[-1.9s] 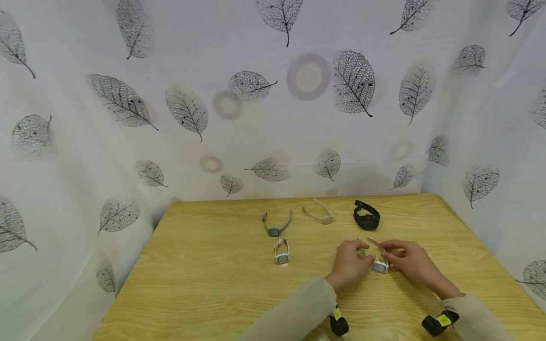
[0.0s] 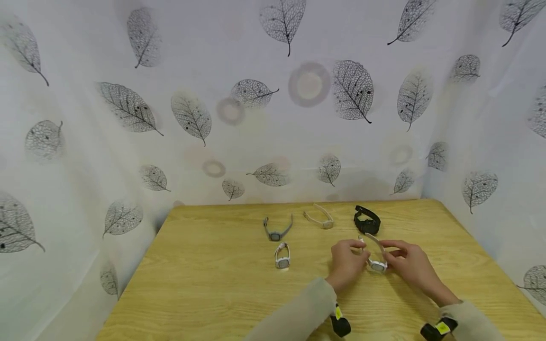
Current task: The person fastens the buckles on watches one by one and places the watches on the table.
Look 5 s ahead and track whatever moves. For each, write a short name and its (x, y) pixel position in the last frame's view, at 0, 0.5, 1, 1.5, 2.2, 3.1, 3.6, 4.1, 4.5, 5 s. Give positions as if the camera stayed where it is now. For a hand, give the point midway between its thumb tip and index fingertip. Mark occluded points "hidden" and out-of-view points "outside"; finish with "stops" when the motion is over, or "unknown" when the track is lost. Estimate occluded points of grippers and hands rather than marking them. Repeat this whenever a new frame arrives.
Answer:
white digital watch: (377, 266) (374, 263) (372, 262) (369, 264) (366, 265) (363, 265) (362, 265) (359, 267) stops
left hand: (369, 250) (366, 246) (364, 244) (358, 240) (358, 238) (356, 238) (357, 242) stops
right hand: (381, 249) (379, 244) (378, 242) (378, 240) (377, 240) (372, 243) (367, 245) (363, 245) stops

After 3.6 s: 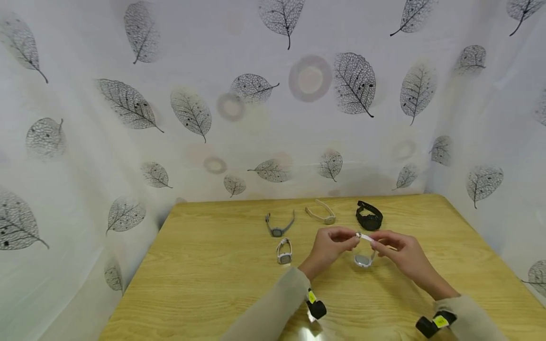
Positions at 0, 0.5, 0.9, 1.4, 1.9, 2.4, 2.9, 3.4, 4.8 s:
white digital watch: (363, 261) (361, 263) (359, 263) (359, 264) (359, 265) (347, 260) (350, 260) (354, 261) (345, 257)
right hand: (369, 241) (365, 241) (364, 241) (365, 245) (364, 244) (364, 250) (361, 248) (359, 247) (361, 237)

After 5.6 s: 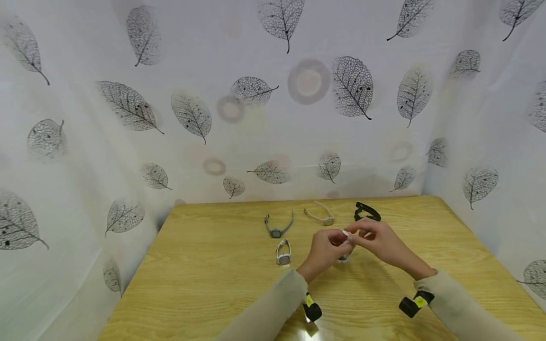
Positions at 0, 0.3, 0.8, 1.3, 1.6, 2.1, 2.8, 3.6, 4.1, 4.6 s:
right hand: (347, 235) (349, 235) (355, 232) (357, 231) (359, 230) (356, 233) (357, 232) (357, 233) (355, 240) (352, 239)

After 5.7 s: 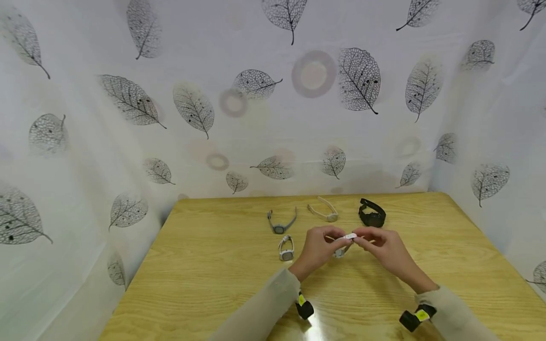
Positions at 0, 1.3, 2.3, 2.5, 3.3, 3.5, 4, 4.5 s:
left hand: (350, 240) (349, 242) (350, 242) (349, 238) (340, 227) (341, 227) (342, 231) (342, 239)

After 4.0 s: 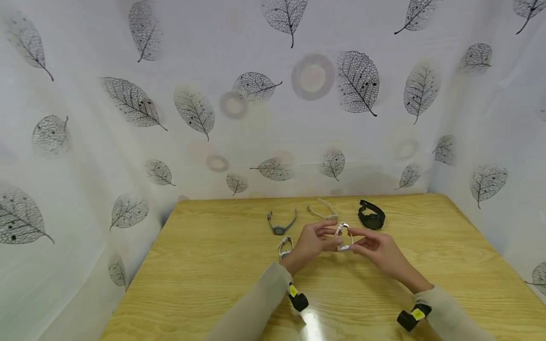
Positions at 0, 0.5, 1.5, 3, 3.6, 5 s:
white digital watch: (344, 246) (345, 248) (345, 257) stops
left hand: (341, 232) (342, 240) (343, 249) (341, 251) (341, 251) (356, 211)
right hand: (350, 239) (351, 240) (350, 249) (347, 250) (350, 246) (382, 210)

